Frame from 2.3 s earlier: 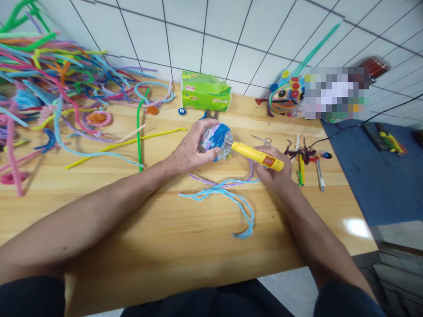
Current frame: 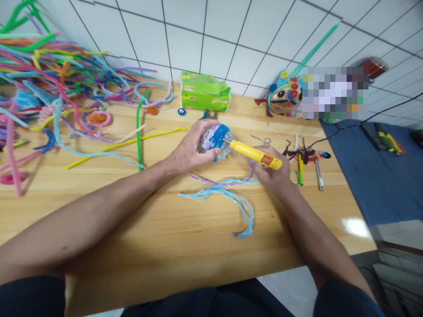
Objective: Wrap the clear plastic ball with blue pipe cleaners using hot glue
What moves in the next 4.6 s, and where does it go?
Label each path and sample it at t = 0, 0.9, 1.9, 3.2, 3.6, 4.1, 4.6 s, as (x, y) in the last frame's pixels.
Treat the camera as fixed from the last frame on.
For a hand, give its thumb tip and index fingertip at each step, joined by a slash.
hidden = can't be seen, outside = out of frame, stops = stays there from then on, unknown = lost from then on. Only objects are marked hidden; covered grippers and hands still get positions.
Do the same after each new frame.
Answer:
yellow hot glue gun: (255, 154) (254, 153) (256, 149) (257, 144) (260, 142) (267, 142) (268, 147)
left hand: (220, 153)/(219, 125) (218, 150)/(218, 125) (219, 151)/(219, 125) (220, 152)/(219, 125) (217, 147)/(218, 119) (238, 139)/(244, 124) (246, 132)/(247, 137)
right hand: (252, 161)/(249, 155) (249, 161)/(247, 156) (246, 158)/(245, 156) (246, 157)/(255, 168) (249, 153)/(255, 165) (252, 154)/(246, 154) (251, 156)/(242, 155)

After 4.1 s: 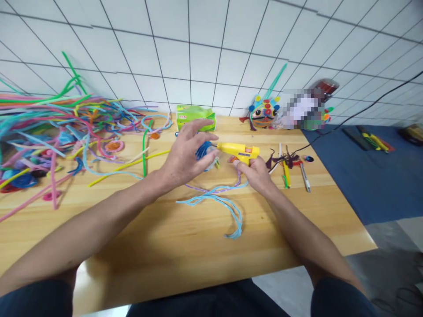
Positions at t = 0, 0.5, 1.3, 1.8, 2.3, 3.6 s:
yellow hot glue gun: (240, 152) (241, 156) (251, 145) (255, 129) (250, 130) (256, 132)
left hand: (215, 152)/(218, 141) (221, 146)/(223, 150) unknown
right hand: (233, 163)/(230, 164) (232, 165)/(227, 165) (243, 155)/(245, 161) (251, 137)/(251, 136) (249, 138)/(253, 133) (244, 146)/(241, 148)

